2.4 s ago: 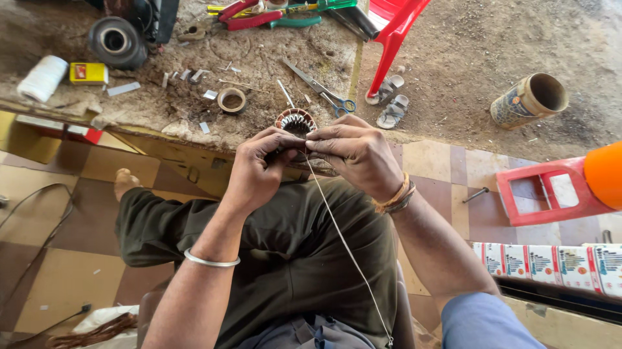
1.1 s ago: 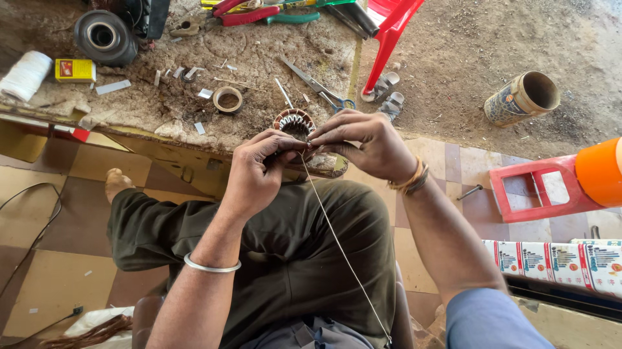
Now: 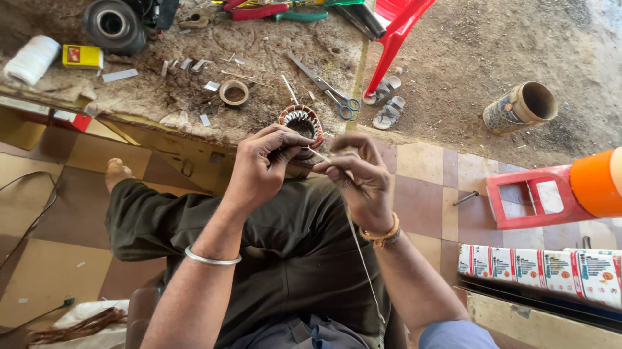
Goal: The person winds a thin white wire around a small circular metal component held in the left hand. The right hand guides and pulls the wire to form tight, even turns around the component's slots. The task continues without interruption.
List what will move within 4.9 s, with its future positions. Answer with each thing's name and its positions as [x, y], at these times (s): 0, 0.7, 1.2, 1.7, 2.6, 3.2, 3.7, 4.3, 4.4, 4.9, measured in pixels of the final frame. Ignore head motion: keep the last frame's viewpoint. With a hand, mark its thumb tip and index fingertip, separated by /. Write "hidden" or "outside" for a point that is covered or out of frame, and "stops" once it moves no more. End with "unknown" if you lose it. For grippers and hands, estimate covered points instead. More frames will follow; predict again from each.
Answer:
thin white binding thread: [354, 231] [340, 245] [360, 200] [310, 166] [315, 163] [358, 212] [355, 200] [356, 194] [356, 195] [361, 187]
right hand: [328, 171]/[322, 165] [297, 200]/[303, 201] [376, 115]/[365, 132] [326, 201]/[318, 205] [315, 198]/[315, 198] [320, 154]/[318, 140] [326, 144]/[323, 135] [324, 145]/[318, 133] [324, 142]/[317, 131] [378, 171]/[369, 170]

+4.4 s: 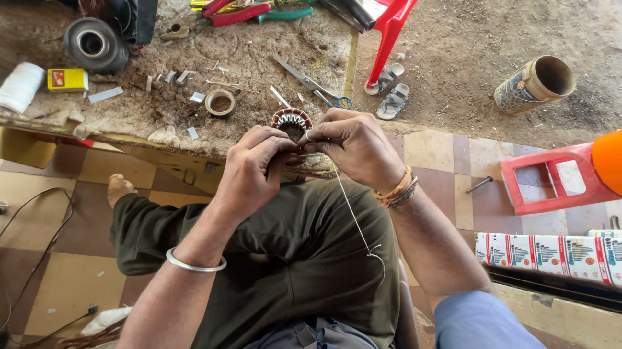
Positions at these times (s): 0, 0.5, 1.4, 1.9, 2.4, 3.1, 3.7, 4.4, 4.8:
thin white binding thread: [348, 202] [349, 194] [374, 189] [326, 176] [325, 178] [312, 168] [313, 179] [326, 170] [353, 186]
left hand: [285, 154]/[292, 144] [289, 155]/[293, 145] [295, 152]/[299, 146] [294, 152]/[298, 145] [289, 153]/[295, 144] [290, 152]/[286, 117] [289, 153]/[289, 129] [294, 154]/[300, 140] [294, 153]/[300, 142]
right hand: [311, 149]/[302, 138] [367, 177]/[357, 176] [464, 223]/[466, 219] [351, 184]/[345, 184] [332, 153]/[329, 159] [322, 173]/[331, 160] [320, 109]/[320, 105] [418, 245]/[408, 247] [424, 194]/[431, 191]

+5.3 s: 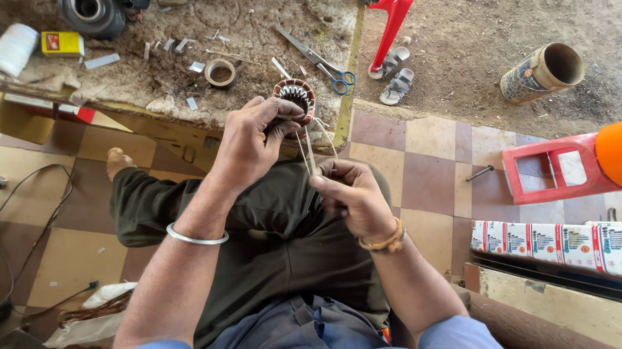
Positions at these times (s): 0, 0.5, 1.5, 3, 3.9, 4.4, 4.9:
thin white binding thread: [312, 160] [324, 143] [315, 168] [360, 210] [318, 146] [319, 139] [321, 132]
right hand: [320, 175]/[318, 173] [387, 155]/[379, 138] [330, 180]/[319, 174] [449, 270]/[448, 272] [327, 177]/[336, 163] unknown

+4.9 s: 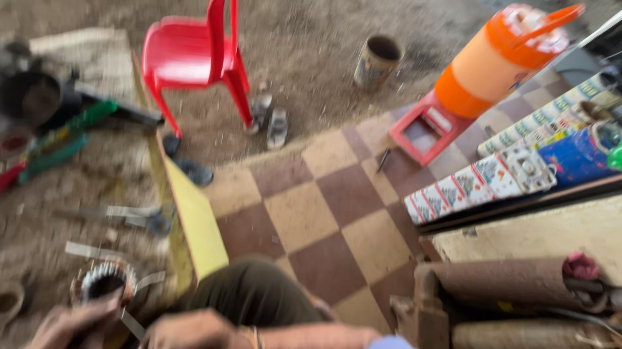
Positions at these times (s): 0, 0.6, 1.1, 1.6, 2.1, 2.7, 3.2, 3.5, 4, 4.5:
small round copper-wound motor stator: [105, 289] [100, 285] [92, 292] [96, 288] [94, 291] [94, 293] [89, 294] [86, 295] [91, 291] [91, 292]
thin white binding thread: [132, 325] outside [193, 286] [177, 330] [265, 260] [151, 326] [138, 307] [150, 300] [163, 327] [125, 346]
left hand: [110, 299]/[113, 289] [111, 313]/[112, 301] [119, 316]/[107, 303] [99, 323]/[99, 307] [104, 318]/[99, 312] [106, 314]/[104, 306] [103, 318]/[83, 296] [98, 318]/[65, 289] [103, 311]/[67, 289] [104, 313]/[65, 289]
right hand: outside [180, 300]/[180, 303] [193, 217]/[185, 232] [238, 323]/[244, 333] [356, 267]/[358, 261] [179, 332]/[174, 326] [153, 314]/[154, 305] [142, 301]/[142, 294] [176, 305]/[148, 295] [88, 295]/[83, 293]

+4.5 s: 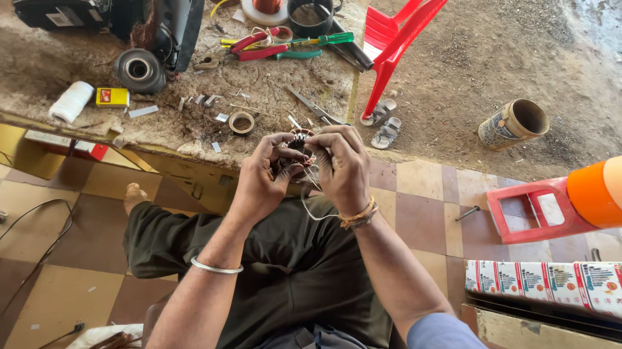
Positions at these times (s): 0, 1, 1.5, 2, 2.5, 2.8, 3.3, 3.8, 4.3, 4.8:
thin white binding thread: [310, 192] [310, 177] [310, 178] [307, 181] [338, 162] [315, 179] [311, 177] [316, 196] [322, 198] [334, 251]
right hand: [311, 146]/[313, 142] [341, 178]/[331, 162] [326, 170]/[330, 167] [317, 199]/[314, 189] [418, 166]/[419, 159] [337, 180]/[337, 174] [325, 177]/[327, 170] [327, 221]/[317, 201] [337, 233]/[327, 221] [403, 328]/[391, 336]

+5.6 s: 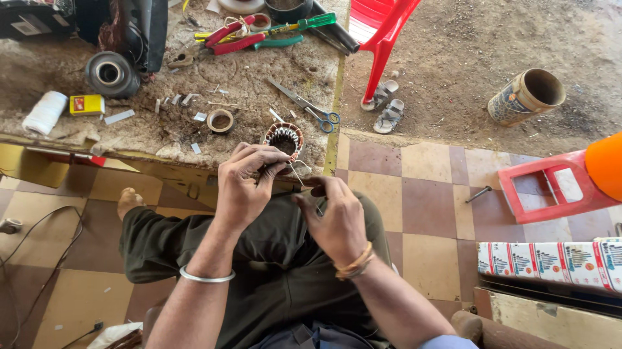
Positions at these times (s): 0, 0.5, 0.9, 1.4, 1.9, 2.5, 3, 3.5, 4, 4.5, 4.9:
thin white binding thread: [297, 177] [295, 193] [314, 252] [320, 201] [316, 202] [318, 201] [318, 198] [335, 201] [362, 218] [334, 208] [296, 199]
right hand: [298, 202]/[310, 183] [297, 198]/[299, 196] [286, 207]/[288, 205] [340, 120]/[331, 133] [339, 125]/[327, 138] [342, 128]/[330, 139] [336, 134]/[324, 145] [381, 227]/[373, 243] [437, 277]/[440, 271] [362, 214]/[359, 212] [311, 169]/[304, 165]

